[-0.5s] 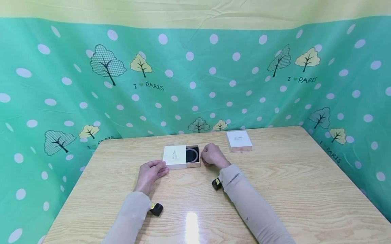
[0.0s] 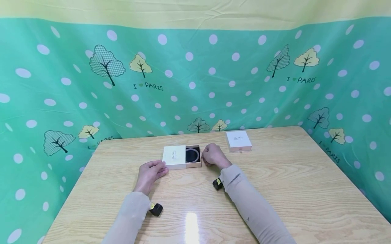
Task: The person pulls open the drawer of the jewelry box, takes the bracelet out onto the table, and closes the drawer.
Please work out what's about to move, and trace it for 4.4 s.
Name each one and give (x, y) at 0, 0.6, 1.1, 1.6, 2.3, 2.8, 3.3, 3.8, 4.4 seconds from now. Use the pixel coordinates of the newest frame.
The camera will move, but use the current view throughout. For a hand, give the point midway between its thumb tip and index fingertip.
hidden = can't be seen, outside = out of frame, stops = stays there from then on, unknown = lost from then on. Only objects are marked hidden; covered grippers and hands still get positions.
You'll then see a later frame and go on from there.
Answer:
right hand: (202, 157) (204, 157) (204, 157) (205, 157) (205, 157) (206, 156) (206, 157) (207, 157) (202, 147)

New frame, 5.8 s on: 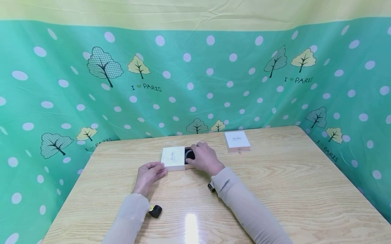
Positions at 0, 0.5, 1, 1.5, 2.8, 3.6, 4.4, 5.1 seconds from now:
pale bangle bracelet: (192, 156) (191, 156) (189, 155) (190, 155) (194, 152) (202, 152) (208, 151) (210, 154)
right hand: (187, 155) (187, 156) (185, 157) (186, 156) (190, 152) (197, 151) (203, 151) (206, 155)

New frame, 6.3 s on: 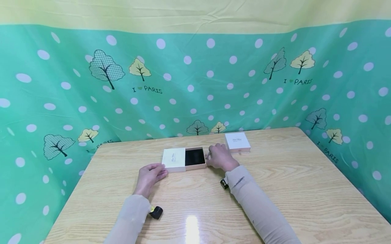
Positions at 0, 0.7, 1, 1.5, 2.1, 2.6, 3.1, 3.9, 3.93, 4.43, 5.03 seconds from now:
right hand: (207, 161) (207, 161) (207, 159) (204, 158) (204, 158) (204, 158) (203, 159) (200, 161) (200, 161) (197, 161) (195, 162)

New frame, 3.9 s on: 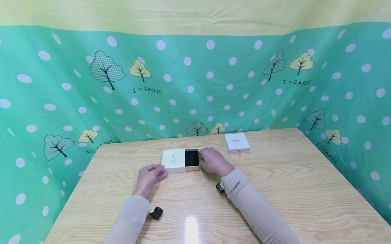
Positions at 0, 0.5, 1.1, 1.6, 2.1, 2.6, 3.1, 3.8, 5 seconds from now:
right hand: (200, 161) (197, 162) (194, 163) (192, 164) (190, 165) (188, 165) (187, 165) (185, 165) (187, 159)

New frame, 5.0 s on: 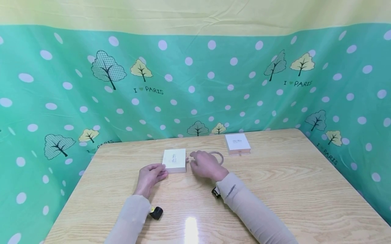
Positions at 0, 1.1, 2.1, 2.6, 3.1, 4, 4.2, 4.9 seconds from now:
right hand: (187, 159) (180, 153) (182, 161) (183, 164) stops

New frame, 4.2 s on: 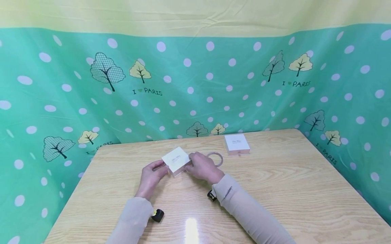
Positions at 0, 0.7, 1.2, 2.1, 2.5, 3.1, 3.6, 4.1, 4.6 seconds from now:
left hand: (163, 166) (165, 166) (163, 166) (163, 166) (165, 166) (165, 166) (162, 163) (166, 158) (181, 149)
right hand: (185, 167) (183, 168) (182, 168) (183, 167) (184, 166) (184, 166) (184, 163) (187, 160) (201, 153)

